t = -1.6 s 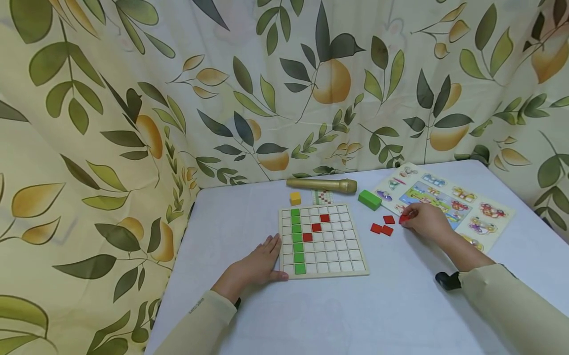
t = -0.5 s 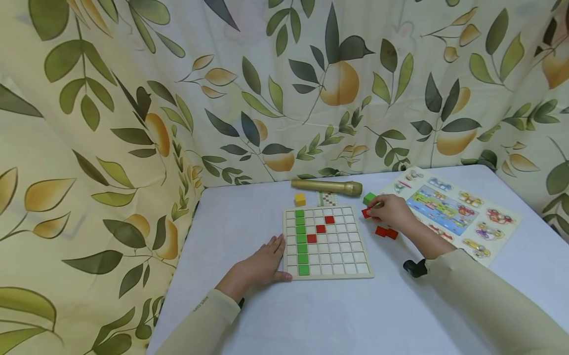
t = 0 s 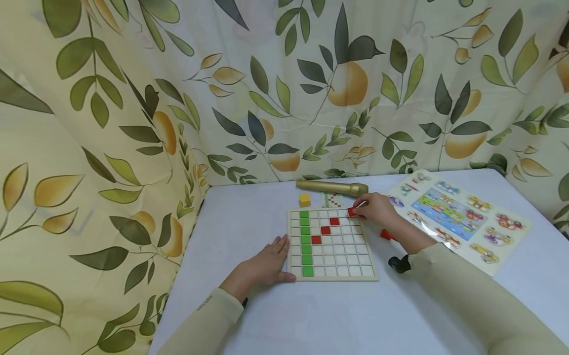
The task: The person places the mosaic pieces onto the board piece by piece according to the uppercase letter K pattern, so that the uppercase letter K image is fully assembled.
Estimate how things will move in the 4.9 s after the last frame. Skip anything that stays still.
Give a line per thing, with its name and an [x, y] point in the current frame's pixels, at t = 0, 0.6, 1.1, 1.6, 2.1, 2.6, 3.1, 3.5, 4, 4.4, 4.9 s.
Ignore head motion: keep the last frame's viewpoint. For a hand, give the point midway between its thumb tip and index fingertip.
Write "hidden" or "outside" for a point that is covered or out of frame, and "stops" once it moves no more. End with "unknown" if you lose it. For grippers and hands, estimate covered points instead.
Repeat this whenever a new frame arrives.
red square mosaic tile: [399, 225] [399, 225] [399, 225] [399, 225] [399, 225] [399, 225] [398, 224] [397, 225] [386, 225] [369, 228] [354, 234]
right hand: [363, 209] [353, 209] [353, 211] [355, 210] [384, 214] [405, 223] [406, 225] [404, 225] [394, 222] [379, 225] [364, 232]

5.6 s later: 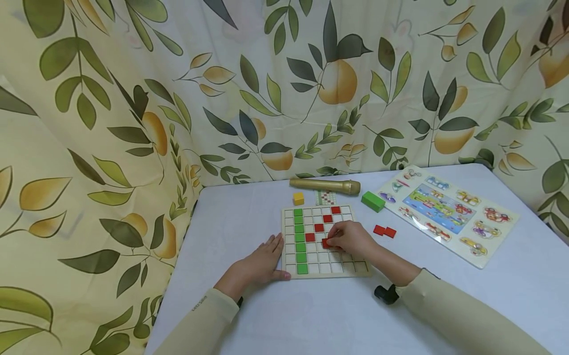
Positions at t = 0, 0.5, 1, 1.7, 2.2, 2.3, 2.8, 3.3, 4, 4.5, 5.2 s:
red square mosaic tile: [390, 232] [390, 232] [390, 232] [390, 232] [390, 232] [390, 232] [391, 232] [390, 232] [384, 232] [363, 238] [341, 251]
right hand: [337, 241] [332, 245] [333, 246] [346, 235] [381, 230] [386, 230] [397, 236] [398, 233] [393, 231] [373, 236] [352, 249]

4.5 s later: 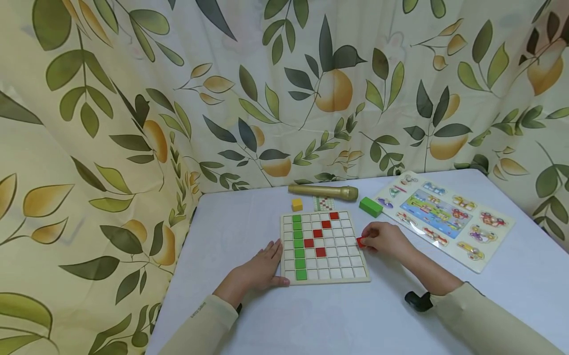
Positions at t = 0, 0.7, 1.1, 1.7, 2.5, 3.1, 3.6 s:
red square mosaic tile: [361, 243] [340, 256] [334, 261] stops
right hand: [371, 240] [350, 254] [344, 258] [343, 260] [356, 247] [379, 236] unknown

